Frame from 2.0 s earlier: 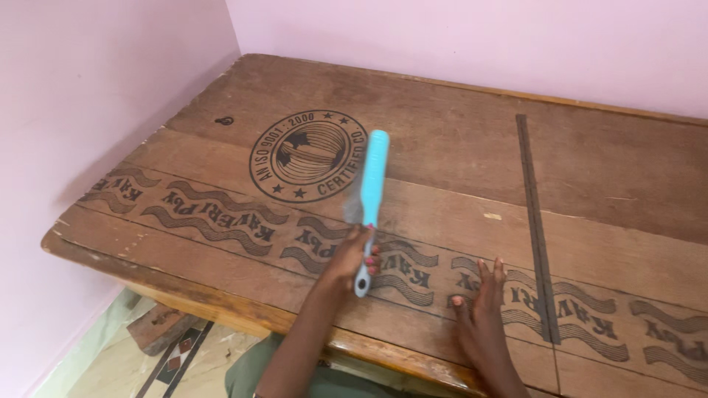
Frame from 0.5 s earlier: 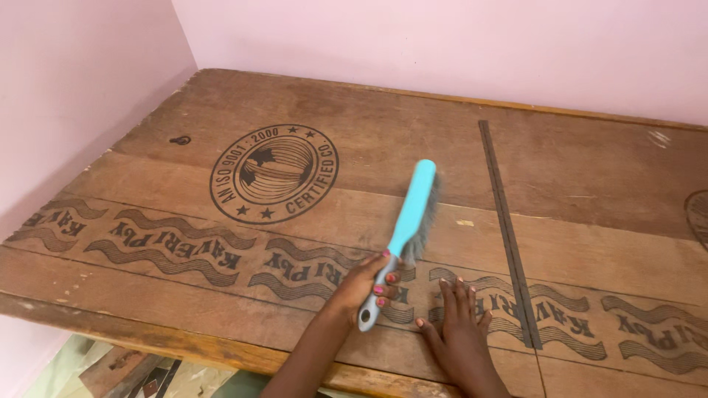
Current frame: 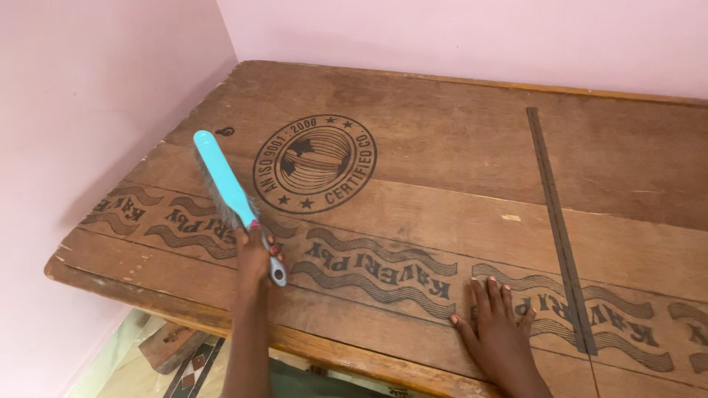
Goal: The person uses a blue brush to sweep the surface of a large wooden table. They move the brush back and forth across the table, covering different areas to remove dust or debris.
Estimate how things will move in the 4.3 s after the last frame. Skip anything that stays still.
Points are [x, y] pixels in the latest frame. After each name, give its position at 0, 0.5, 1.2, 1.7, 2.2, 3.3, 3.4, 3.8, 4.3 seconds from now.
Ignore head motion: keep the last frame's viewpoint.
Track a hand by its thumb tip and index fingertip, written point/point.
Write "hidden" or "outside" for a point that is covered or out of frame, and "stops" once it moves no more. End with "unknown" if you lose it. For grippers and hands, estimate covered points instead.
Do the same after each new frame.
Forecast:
blue hand brush with grey handle: [237, 202] [473, 240] [234, 201] [471, 245] [230, 204] [252, 207] [240, 204] [409, 224] [335, 219]
left hand: [259, 224]/[259, 227] [444, 256]/[450, 262] [263, 223]/[260, 228] [440, 260]/[451, 271] [256, 226]/[255, 232] [263, 231]/[265, 235] [256, 228]/[257, 231] [397, 240]/[407, 242] [322, 240]/[337, 243]
right hand: [453, 317]/[475, 278] [456, 322]/[471, 286] [454, 318]/[468, 284] [455, 321]/[467, 284] [447, 327]/[455, 284] [442, 322]/[461, 282] [443, 322]/[461, 281] [446, 326]/[462, 284] [447, 322]/[470, 280]

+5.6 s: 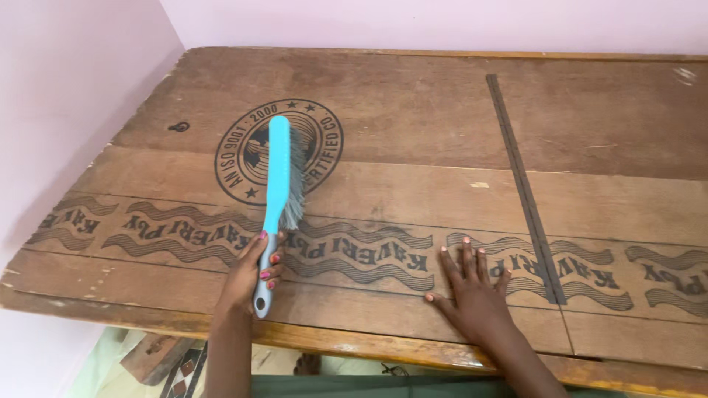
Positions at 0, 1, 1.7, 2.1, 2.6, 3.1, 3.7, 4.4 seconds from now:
blue hand brush with grey handle: [274, 210] [379, 208] [340, 201] [391, 202] [318, 217] [359, 200] [356, 200] [306, 202]
left hand: [267, 234]/[284, 235] [363, 226]/[381, 231] [335, 220]/[345, 225] [374, 222]/[390, 226] [302, 239]/[322, 241] [351, 218]/[362, 223] [345, 223]/[357, 227] [308, 226]/[314, 228]
right hand: [426, 296]/[443, 250] [429, 299]/[441, 253] [423, 300]/[433, 252] [426, 304]/[436, 253] [425, 300]/[432, 255] stops

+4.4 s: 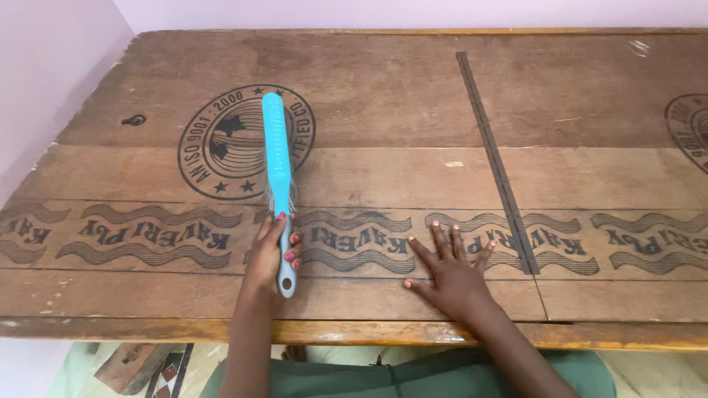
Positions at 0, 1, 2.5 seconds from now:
blue hand brush with grey handle: [280, 191] [238, 198] [241, 204]
left hand: [284, 216]/[290, 218] [249, 225]/[254, 227] [247, 229]/[256, 230]

